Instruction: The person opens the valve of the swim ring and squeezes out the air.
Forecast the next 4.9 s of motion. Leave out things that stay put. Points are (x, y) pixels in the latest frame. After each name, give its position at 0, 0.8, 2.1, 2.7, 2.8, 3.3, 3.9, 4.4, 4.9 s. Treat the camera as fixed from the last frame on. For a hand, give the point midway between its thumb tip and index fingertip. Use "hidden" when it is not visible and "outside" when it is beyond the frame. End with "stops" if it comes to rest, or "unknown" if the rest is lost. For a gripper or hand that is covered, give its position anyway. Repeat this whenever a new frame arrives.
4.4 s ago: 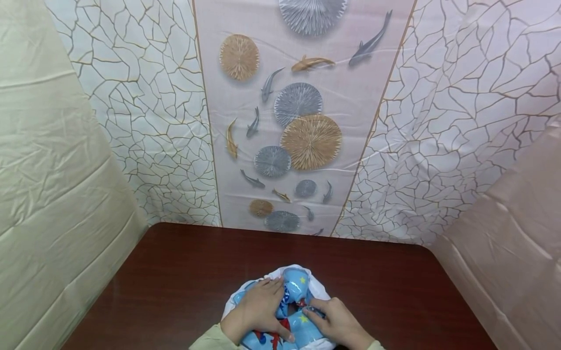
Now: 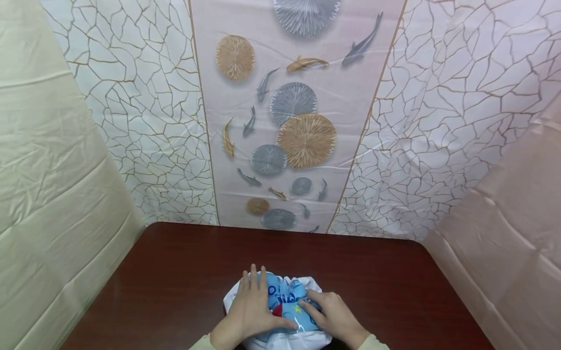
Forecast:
left hand: (285, 291) (298, 298) stops

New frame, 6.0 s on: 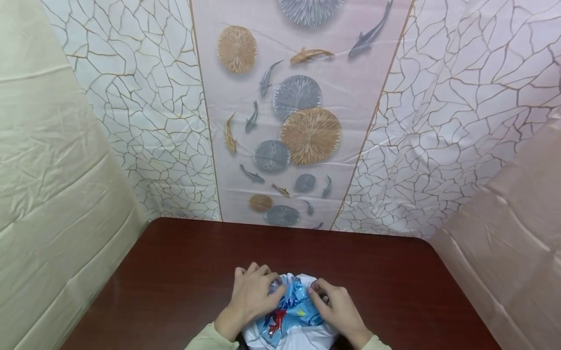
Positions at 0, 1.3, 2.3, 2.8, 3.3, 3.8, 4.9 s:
left hand: (289, 282) (282, 286) (238, 280) (249, 270) (276, 274) (259, 268) unknown
right hand: (313, 290) (311, 294) (341, 292) (342, 273) (329, 274) (341, 274) (332, 270)

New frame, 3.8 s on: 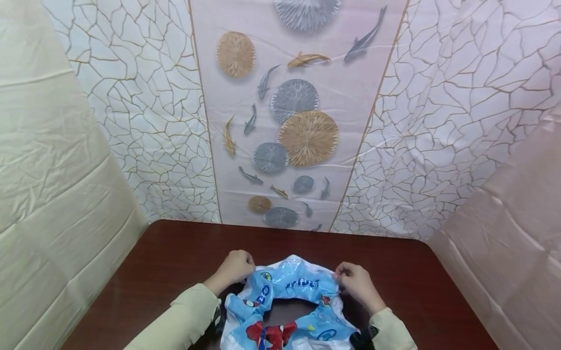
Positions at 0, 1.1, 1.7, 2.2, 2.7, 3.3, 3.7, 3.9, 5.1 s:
blue and white Spider-Man swim ring: (288, 308) (283, 306) (282, 305) (283, 305) (283, 305) (278, 301) (276, 304) (276, 307) (282, 303)
right hand: (339, 275) (330, 271) (340, 283) (330, 281) (328, 284) (342, 282) (348, 287) (345, 282) (349, 288)

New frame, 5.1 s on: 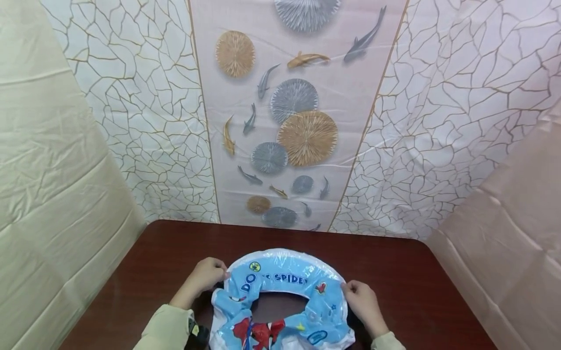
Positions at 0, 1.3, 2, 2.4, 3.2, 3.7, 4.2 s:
left hand: (233, 275) (218, 282) (220, 302) (219, 313) (211, 304) (210, 313) (227, 331)
right hand: (349, 288) (357, 295) (357, 312) (358, 311) (362, 312) (360, 318) (351, 332)

